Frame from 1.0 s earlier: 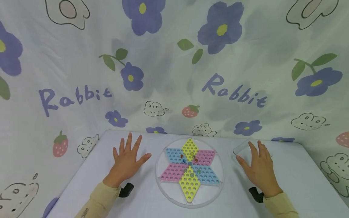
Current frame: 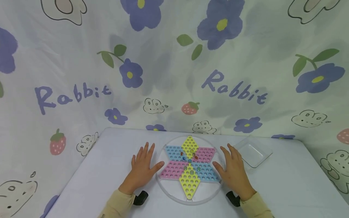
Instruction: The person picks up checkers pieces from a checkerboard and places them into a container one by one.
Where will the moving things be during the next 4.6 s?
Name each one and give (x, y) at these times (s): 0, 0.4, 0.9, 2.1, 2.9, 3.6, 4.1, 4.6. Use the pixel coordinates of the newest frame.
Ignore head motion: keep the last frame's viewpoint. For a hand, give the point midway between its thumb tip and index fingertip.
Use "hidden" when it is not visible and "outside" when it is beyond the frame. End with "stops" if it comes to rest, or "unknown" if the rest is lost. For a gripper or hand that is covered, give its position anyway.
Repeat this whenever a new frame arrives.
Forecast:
green glass marble: (198, 169) (198, 169) (198, 169) (198, 169) (198, 168) (204, 162) (210, 156) (219, 152)
right hand: (213, 156) (204, 158) (198, 160) (191, 169) (193, 170) (197, 164) (204, 158) (213, 154)

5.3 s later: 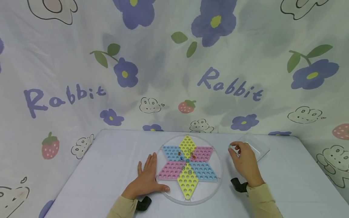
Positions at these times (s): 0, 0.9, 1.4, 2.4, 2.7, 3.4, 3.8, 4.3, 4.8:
green glass marble: (230, 147) (237, 147) (236, 148) (255, 154) stops
right hand: (225, 148) (232, 149) (231, 149) (210, 154) (202, 158) (189, 165) (186, 168) (183, 171) (183, 172)

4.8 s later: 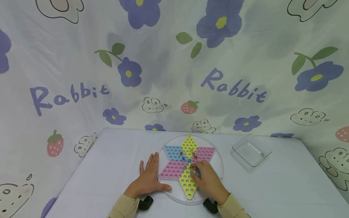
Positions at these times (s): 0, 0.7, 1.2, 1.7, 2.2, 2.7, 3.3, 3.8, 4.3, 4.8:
green glass marble: (192, 171) (192, 172) (193, 170) (195, 166) (200, 162) (206, 158) (216, 153) (225, 149) (234, 148) (239, 148)
right hand: (185, 172) (186, 174) (186, 173) (189, 169) (194, 164) (199, 160) (210, 154) (219, 150) (229, 149) (234, 149)

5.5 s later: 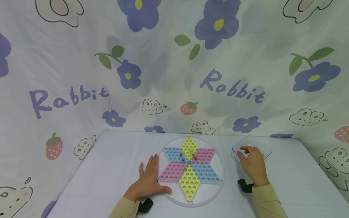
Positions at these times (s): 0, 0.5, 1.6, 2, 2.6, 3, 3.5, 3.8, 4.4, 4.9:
right hand: (235, 152) (233, 151) (213, 155) (206, 155) (194, 162) (186, 161) (179, 165) (179, 168) (178, 173) (178, 173)

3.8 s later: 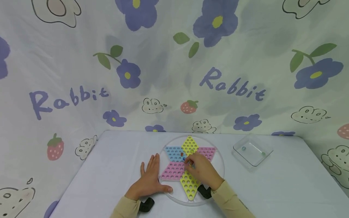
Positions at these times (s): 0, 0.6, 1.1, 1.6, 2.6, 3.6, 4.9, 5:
green glass marble: (186, 168) (186, 168) (186, 168) (186, 166) (201, 157) (223, 150) (240, 149) (240, 149)
right hand: (179, 167) (179, 172) (179, 172) (180, 169) (195, 160) (218, 152) (234, 149) (235, 150)

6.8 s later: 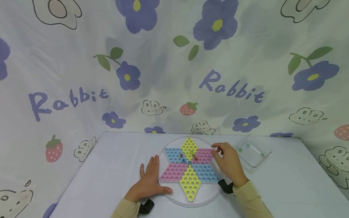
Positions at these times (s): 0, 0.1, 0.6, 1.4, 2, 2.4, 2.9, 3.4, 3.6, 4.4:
red glass marble: (196, 159) (196, 159) (196, 159) (196, 159) (196, 158) (195, 158) (196, 158) (198, 157) (198, 155) (207, 151)
right hand: (207, 150) (205, 151) (196, 153) (191, 156) (190, 160) (190, 161) (190, 161) (192, 159) (192, 158) (202, 153)

